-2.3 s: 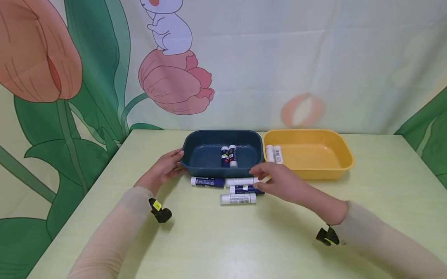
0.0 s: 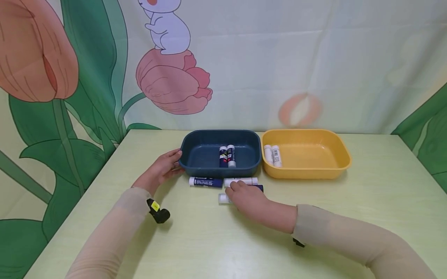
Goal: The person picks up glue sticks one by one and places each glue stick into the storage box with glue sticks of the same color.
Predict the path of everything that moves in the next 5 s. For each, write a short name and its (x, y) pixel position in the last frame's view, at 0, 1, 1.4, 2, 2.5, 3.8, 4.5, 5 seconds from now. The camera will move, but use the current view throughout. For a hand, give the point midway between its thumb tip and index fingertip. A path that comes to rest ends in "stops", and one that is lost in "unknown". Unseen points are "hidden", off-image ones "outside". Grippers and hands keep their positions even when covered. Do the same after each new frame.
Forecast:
white glue stick: (233, 198) (245, 197) (265, 198) (299, 195) (306, 170) (300, 129) (288, 151) (286, 156)
right hand: (227, 190) (240, 193) (257, 194) (281, 188) (289, 163) (283, 130) (274, 149) (272, 156)

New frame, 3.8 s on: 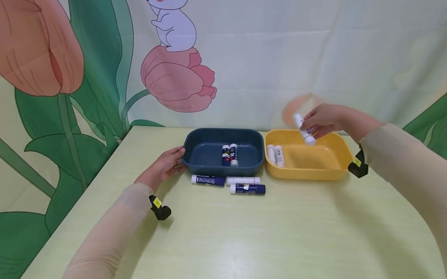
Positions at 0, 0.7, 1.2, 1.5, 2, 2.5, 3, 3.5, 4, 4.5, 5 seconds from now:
white glue stick: (304, 129) (291, 151) (289, 157) stops
right hand: (287, 130) (276, 150) (274, 156) (273, 157) (273, 157) (273, 158) (274, 156) (278, 150) (281, 145) (263, 172) (245, 187)

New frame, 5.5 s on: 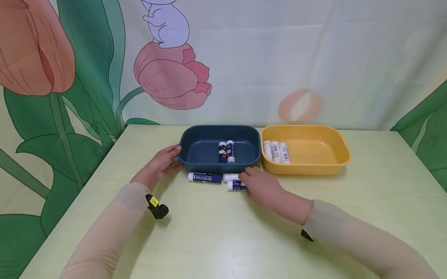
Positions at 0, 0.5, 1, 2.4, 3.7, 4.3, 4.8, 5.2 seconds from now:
dark blue glue stick with white end: (242, 185) (241, 185) (241, 181) (238, 127) (238, 151) stops
right hand: (237, 180) (237, 179) (236, 179) (230, 130) (229, 151) (233, 141) (244, 158) (247, 180)

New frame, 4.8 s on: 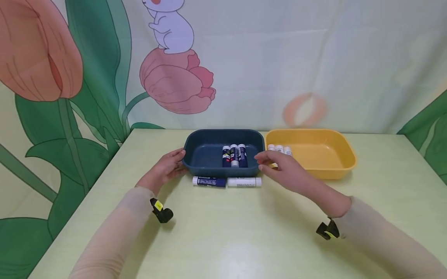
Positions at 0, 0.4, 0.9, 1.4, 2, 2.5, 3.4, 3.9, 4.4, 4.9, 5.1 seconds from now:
white glue stick: (244, 182) (244, 182) (244, 182) (244, 182) (241, 182) (241, 182) (246, 186) (261, 191) (286, 186) (304, 173) (309, 170)
right hand: (248, 162) (251, 184) (248, 191) (241, 190) (236, 180) (237, 178) (241, 182) (251, 185) (272, 182) (287, 168) (290, 164)

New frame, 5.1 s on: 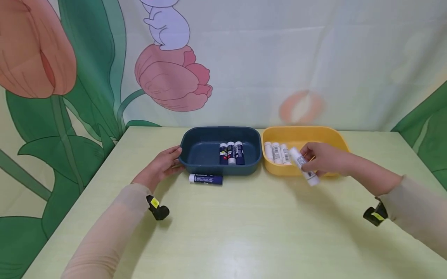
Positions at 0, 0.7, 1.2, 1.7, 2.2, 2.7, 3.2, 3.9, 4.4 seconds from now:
white glue stick: (305, 167) (304, 146) (296, 138) (294, 147) (295, 152) stops
right hand: (287, 161) (287, 145) (280, 140) (279, 148) (279, 153) (279, 157) (280, 155) (258, 149) (218, 186)

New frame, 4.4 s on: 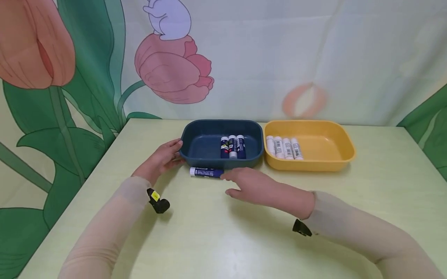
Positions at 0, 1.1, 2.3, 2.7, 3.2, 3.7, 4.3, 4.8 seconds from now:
dark blue glue stick with white end: (207, 173) (201, 172) (210, 179) (224, 183) (242, 179) (253, 165) (259, 144) (254, 130)
right hand: (219, 181) (202, 170) (211, 174) (219, 180) (232, 175) (242, 161) (248, 141) (244, 130)

